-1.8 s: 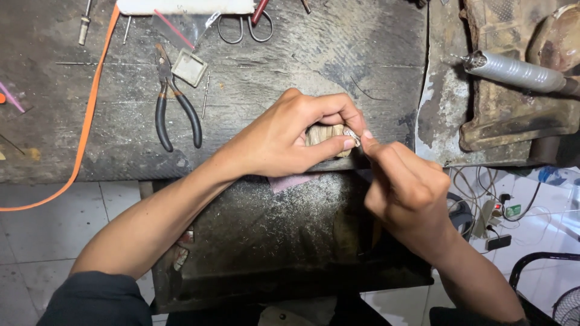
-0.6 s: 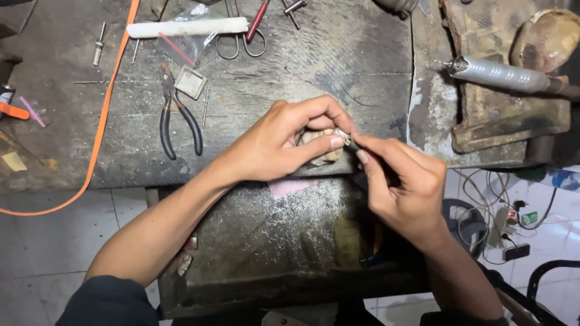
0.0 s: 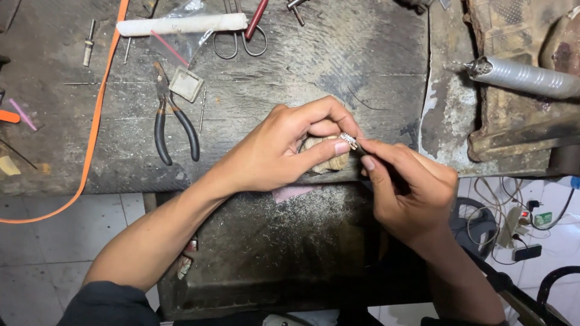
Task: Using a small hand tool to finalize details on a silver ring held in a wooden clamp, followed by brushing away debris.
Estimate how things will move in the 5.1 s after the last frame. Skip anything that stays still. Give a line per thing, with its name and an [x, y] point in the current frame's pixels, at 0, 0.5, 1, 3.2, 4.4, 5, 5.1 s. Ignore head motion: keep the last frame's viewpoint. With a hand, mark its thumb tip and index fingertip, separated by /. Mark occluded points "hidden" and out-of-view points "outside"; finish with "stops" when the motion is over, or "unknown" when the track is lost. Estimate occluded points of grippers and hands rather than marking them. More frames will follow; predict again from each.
red-handled needle file: [364, 152] [364, 153] [414, 137] [406, 127] stops
left hand: [348, 146]/[354, 136] [348, 151]/[353, 137] [346, 152]/[352, 136] [340, 151]/[346, 137] [342, 148]/[349, 138] [339, 137]/[354, 120] [339, 144]/[355, 120]
right hand: [368, 154]/[362, 142] [365, 154]/[359, 143] [395, 130]/[376, 120] unknown

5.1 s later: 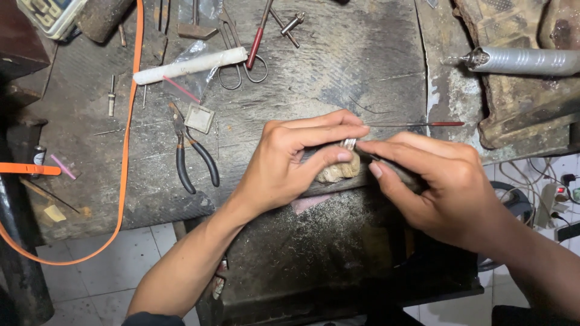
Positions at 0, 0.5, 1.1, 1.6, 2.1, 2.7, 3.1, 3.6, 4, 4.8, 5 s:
graver with dark wooden handle: [401, 173] [389, 179] [385, 174] [384, 172] [385, 175] [377, 174] [374, 173] [370, 172] [373, 173] hidden hidden
left hand: [351, 153]/[362, 128] [340, 145]/[342, 144] [339, 146]/[331, 150] [340, 144]/[327, 150] [339, 145]/[332, 150] [339, 145]/[332, 148] [338, 146]/[331, 148] [336, 146]/[327, 151] [335, 146]/[324, 152] stops
right hand: [374, 168]/[362, 145] [365, 168]/[356, 151] [360, 164]/[352, 152] [359, 161]/[356, 155] [359, 162]/[361, 163] [357, 159]/[389, 176] [360, 156]/[389, 174] [359, 160]/[388, 179] [356, 159]/[388, 178] [358, 157]/[392, 170] [358, 156]/[393, 167]

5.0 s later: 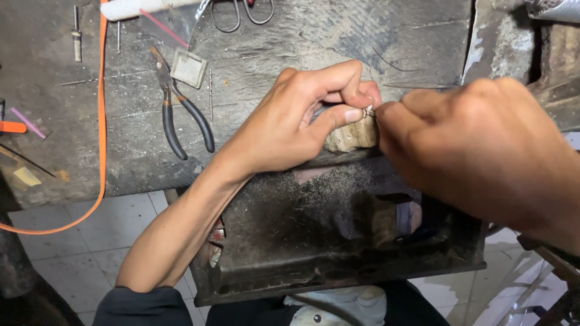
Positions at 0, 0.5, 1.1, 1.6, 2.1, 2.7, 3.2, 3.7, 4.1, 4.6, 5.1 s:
silver ring: [368, 111] [366, 110] [369, 109] [372, 109] [373, 103] [380, 106] stops
graver with dark wooden handle: hidden hidden hidden [450, 110] [426, 119] [434, 141] stops
left hand: [358, 108]/[342, 113] [357, 107]/[339, 113] [356, 104]/[341, 109] [366, 109]/[357, 111] [368, 105]/[369, 102] [381, 120]/[382, 90] [385, 121]/[382, 96] stops
right hand: [381, 121]/[422, 135] [403, 110]/[431, 126] [395, 100]/[416, 127] [405, 108]/[401, 96] [390, 108]/[381, 110] [396, 106]/[391, 99] stops

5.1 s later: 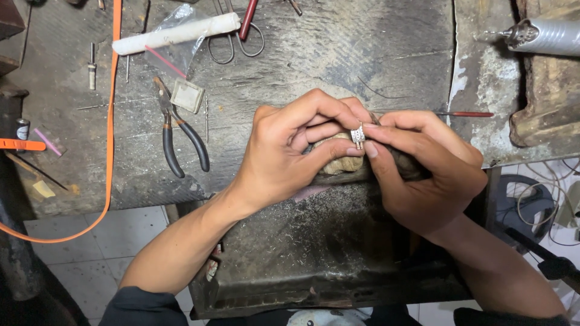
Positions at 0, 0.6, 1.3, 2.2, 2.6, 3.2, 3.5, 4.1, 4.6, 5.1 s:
silver ring: [358, 136] [357, 138] [355, 139] [354, 140] [353, 143] [349, 139] [347, 140] [345, 140] [349, 139] [350, 141]
graver with dark wooden handle: [408, 165] [407, 165] [404, 163] [415, 174] [420, 163] [408, 141] [408, 137] [404, 155] [414, 154] [412, 161]
left hand: [361, 147]/[355, 125] [360, 144]/[356, 128] [359, 144]/[345, 131] [358, 148]/[355, 134] [345, 144]/[350, 140] [340, 144]/[329, 146] [339, 143]/[327, 147] [338, 143]/[322, 147] [338, 142]/[336, 143] [339, 143]/[337, 142]
right hand: [372, 132]/[368, 127] [373, 131]/[368, 130] [372, 135]/[374, 126] [381, 154]/[376, 147] [380, 149]/[373, 149] [369, 136]/[372, 139] [367, 142]/[374, 138] [362, 142]/[373, 144] [369, 144]/[364, 135] [369, 137]/[356, 135]

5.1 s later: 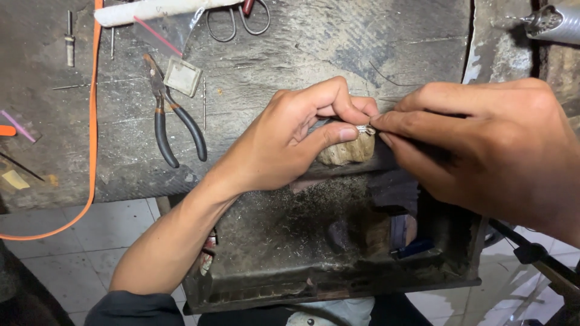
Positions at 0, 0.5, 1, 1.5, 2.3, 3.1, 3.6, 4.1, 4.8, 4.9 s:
graver with dark wooden handle: [431, 151] [430, 153] [424, 151] [418, 160] hidden [432, 153] hidden hidden hidden hidden
left hand: [352, 132]/[352, 130] [353, 133]/[349, 130] [351, 131]/[343, 134] [351, 131]/[340, 135] [353, 133]/[343, 134] stops
right hand: [385, 125]/[371, 123] [379, 128]/[371, 128] [378, 127]/[376, 130] [375, 115]/[409, 151] [376, 109]/[417, 144] [380, 121]/[372, 125] [375, 112]/[398, 143] [378, 114]/[421, 148] [372, 119]/[386, 128] [374, 124]/[375, 125]

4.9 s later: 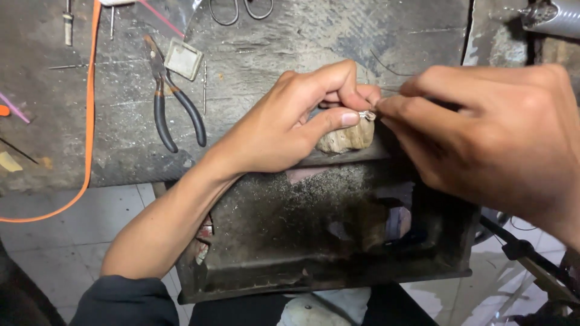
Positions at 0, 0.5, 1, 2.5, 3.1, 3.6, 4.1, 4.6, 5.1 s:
silver ring: [367, 115] [365, 115] [366, 117] [365, 114] [361, 101] [372, 97] [374, 96] [372, 98] [370, 94]
graver with dark wooden handle: hidden [439, 152] [435, 144] outside outside outside outside hidden hidden
pointed tool with bulbous wooden handle: hidden hidden hidden hidden [438, 144] [437, 131] [433, 135] [415, 145] [421, 134]
left hand: [355, 116]/[347, 116] [353, 115]/[353, 114] [355, 119]/[351, 116] [352, 115]/[369, 108] [373, 118]/[373, 92] [367, 105]/[380, 86] [371, 101]/[384, 87] [368, 99]/[376, 93] [367, 99]/[372, 93]
right hand: [375, 108]/[376, 108] [403, 122]/[394, 112] [391, 126]/[380, 115] unknown

